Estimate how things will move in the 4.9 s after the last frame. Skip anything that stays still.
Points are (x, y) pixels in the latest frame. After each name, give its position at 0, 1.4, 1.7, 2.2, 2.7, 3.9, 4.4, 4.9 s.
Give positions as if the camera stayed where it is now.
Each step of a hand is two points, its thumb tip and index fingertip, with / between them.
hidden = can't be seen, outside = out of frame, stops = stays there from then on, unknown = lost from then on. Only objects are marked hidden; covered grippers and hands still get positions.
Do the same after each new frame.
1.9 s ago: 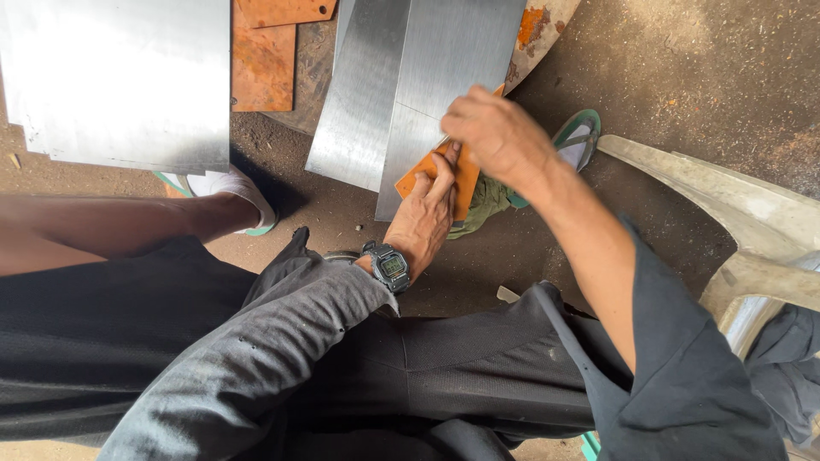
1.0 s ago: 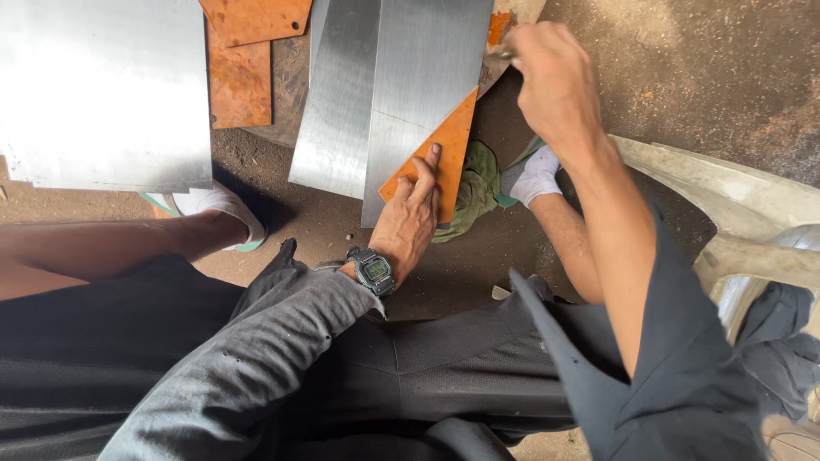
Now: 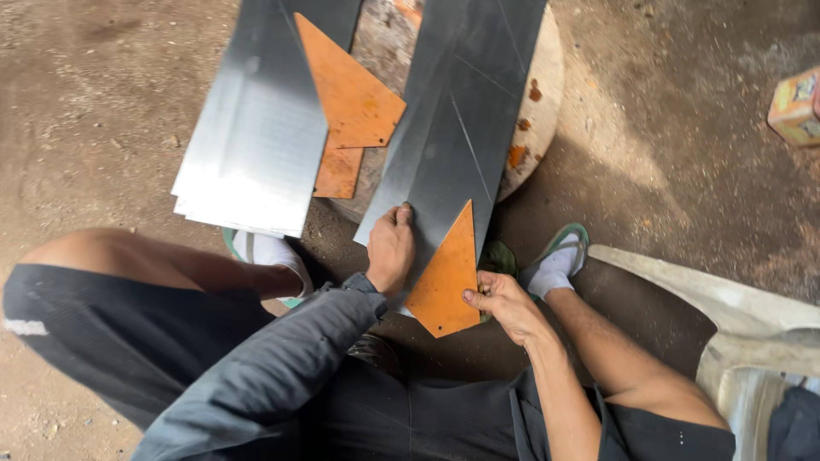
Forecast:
small orange kite-shaped template: (448, 279) (457, 259) (480, 241) (482, 243) (489, 230) (499, 225) (490, 228) (462, 250)
large orange kite-shaped template: (352, 93) (352, 93) (352, 93) (352, 93) (352, 93) (406, 171) (405, 165) (412, 162)
yellow utility knife: (484, 288) hidden hidden hidden hidden hidden hidden (499, 249)
long steel sheet: (471, 128) (259, 105) (258, 134) stops
long steel sheet: (404, 147) (404, 147) (448, 131) (456, 149) (469, 166) stops
left hand: (405, 204)/(409, 211) (237, 125)/(207, 112) (363, 196)/(358, 174) (369, 231)/(371, 208) (366, 205)/(364, 201) (381, 224)/(400, 208) (356, 210)/(379, 169) (398, 209)/(389, 156)
right hand: (461, 297)/(454, 288) (473, 260)/(470, 267) (502, 246)/(493, 249) (506, 242)/(494, 248) (513, 233)/(500, 238) (520, 227)/(505, 230) (510, 236)/(503, 228) (477, 256)/(481, 265)

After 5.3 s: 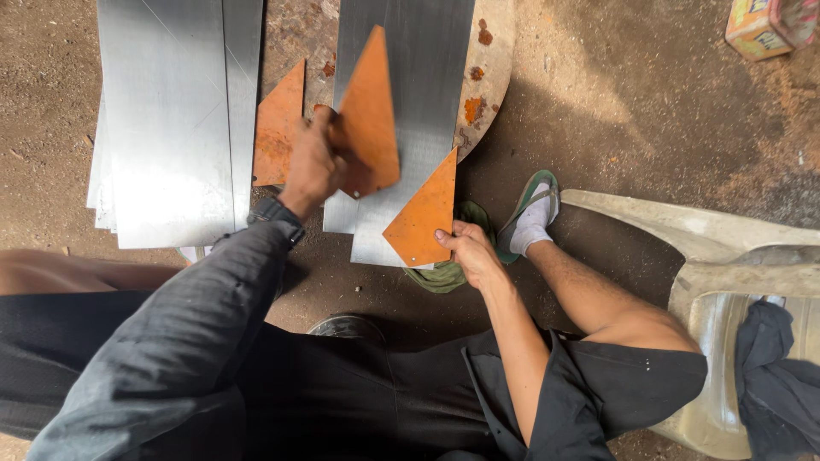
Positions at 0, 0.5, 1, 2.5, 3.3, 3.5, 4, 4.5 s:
small orange kite-shaped template: (427, 220) (449, 195) (418, 195) (407, 188) stops
large orange kite-shaped template: (368, 124) (284, 101) (278, 126) stops
left hand: (329, 156)/(326, 108) (282, 120)/(268, 83) (378, 223)/(409, 200) (377, 224)/(384, 188) stops
right hand: (437, 233)/(431, 230) (466, 214)/(473, 207) (434, 220)/(448, 196) (436, 233)/(438, 196) stops

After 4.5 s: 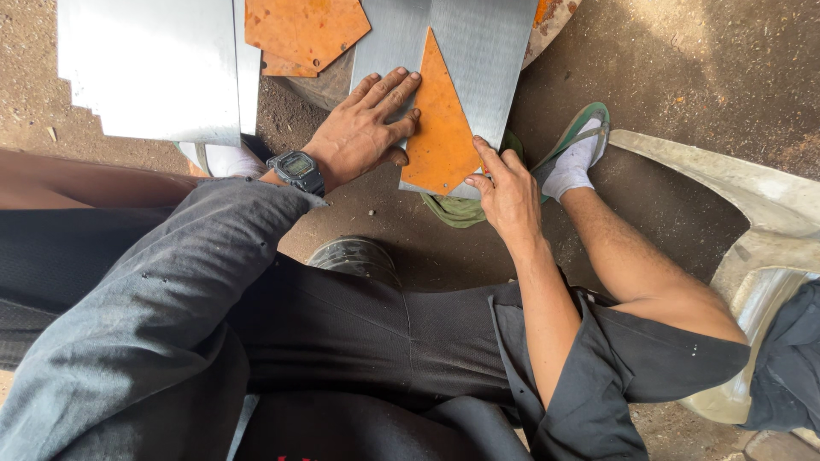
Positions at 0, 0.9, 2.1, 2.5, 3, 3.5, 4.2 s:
yellow utility knife: hidden hidden (416, 202) (427, 205) (458, 212) (498, 179) (483, 188)
right hand: (466, 183)/(476, 138) (468, 182)/(477, 142) (430, 210)/(424, 198) (442, 220)/(435, 205) (472, 225)/(465, 216) (486, 182)/(509, 168) (471, 193)/(491, 182)

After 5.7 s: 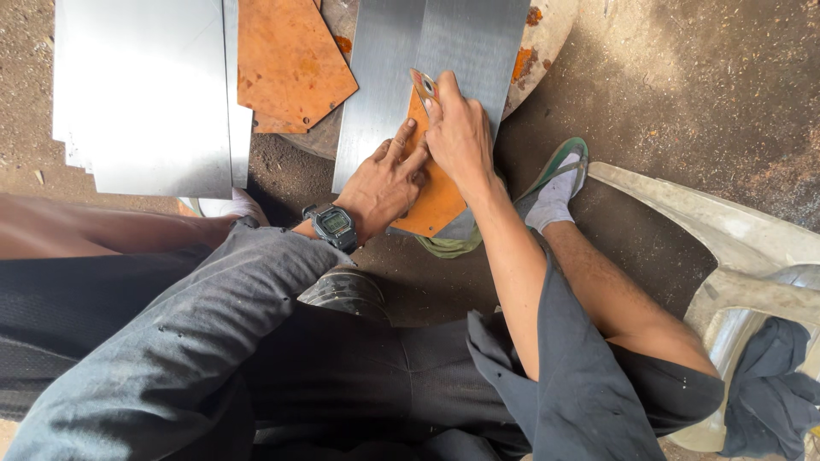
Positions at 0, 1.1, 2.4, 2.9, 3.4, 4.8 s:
small orange kite-shaped template: (430, 182) (431, 180) (434, 174) (435, 172) (414, 164) (452, 172)
long steel sheet: (471, 64) (471, 64) (463, 96) (463, 108) (462, 113) (457, 120)
left hand: (401, 190)/(412, 172) (395, 191)/(409, 173) (400, 202)/(417, 167) (424, 204)/(400, 149) (399, 191)/(384, 141) (418, 158)/(440, 156)
right hand: (430, 100)/(440, 96) (428, 103)/(438, 98) (470, 230)/(463, 233) (473, 229)/(467, 230) (462, 235)/(454, 242) (515, 209)/(505, 207)

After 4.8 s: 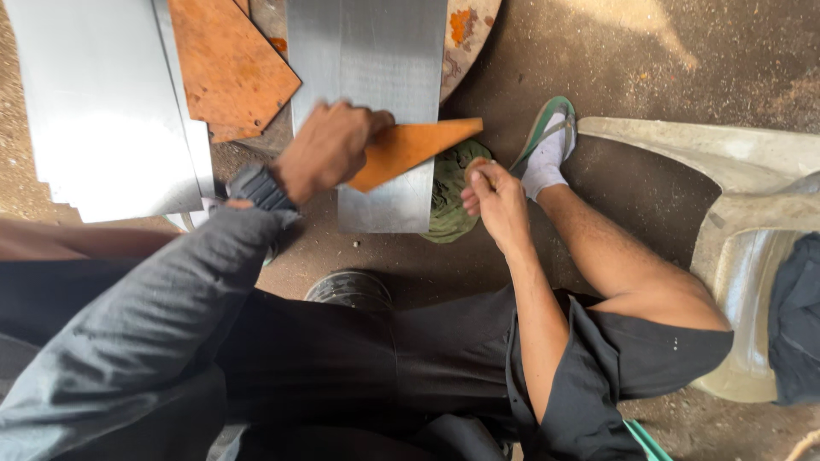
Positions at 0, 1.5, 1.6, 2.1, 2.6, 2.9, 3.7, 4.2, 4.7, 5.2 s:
small orange kite-shaped template: (397, 147) (411, 111) (411, 110) (410, 112) (410, 112) (409, 112) (405, 111) (411, 109) (407, 112) (407, 139)
yellow utility knife: hidden (449, 185) (449, 183) (449, 184) (448, 184) (448, 186) (448, 185) (449, 183) (477, 144) (343, 85)
left hand: (359, 139)/(383, 134) (361, 120)/(382, 98) (357, 120)/(383, 97) (360, 121)/(383, 99) (359, 108)/(383, 100) (356, 105)/(377, 101) (347, 61)/(371, 47) (391, 146)/(398, 131) stops
right hand: (475, 174)/(467, 174) (430, 198)/(435, 199) (429, 199)/(435, 200) (429, 199)/(433, 202) (428, 200)/(433, 203) (428, 200)/(432, 203) (429, 201)/(433, 204) (429, 200)/(434, 203) (473, 156)/(479, 137) (370, 85)/(353, 73)

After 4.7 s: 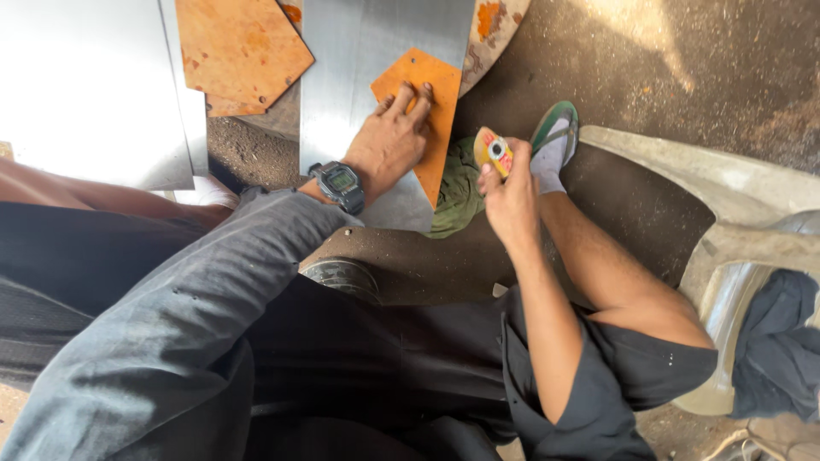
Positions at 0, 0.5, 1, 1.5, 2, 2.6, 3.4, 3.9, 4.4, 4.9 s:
small orange kite-shaped template: (427, 113) (424, 140) (417, 115) (423, 112) (419, 110) (416, 113) (392, 150) (381, 224) (344, 143) (363, 56)
yellow utility knife: (495, 152) (368, 78) (396, 58) (413, 43) (413, 31) (417, 43) (447, 199) (448, 218) (448, 237) (512, 124)
long steel sheet: (413, 70) (413, 70) (413, 70) (413, 70) (413, 70) (413, 70) (419, 31) (416, 97) (416, 119) (416, 119)
left hand: (407, 147)/(409, 133) (404, 150)/(412, 133) (403, 149)/(410, 127) (406, 144)/(413, 124) (401, 147)/(409, 130) (400, 144)/(412, 120) (382, 180)/(414, 163) (391, 232)/(415, 226) (324, 129)/(338, 124) (332, 39)/(332, 30)
right hand: (489, 164)/(497, 145) (396, 82)/(380, 67) (418, 36)/(401, 45) (439, 28)/(427, 31) (429, 36)/(421, 21) (440, 53)/(435, 51) (435, 188)/(437, 192) (426, 251)/(433, 256) (443, 252)/(439, 249) (497, 147)/(495, 130)

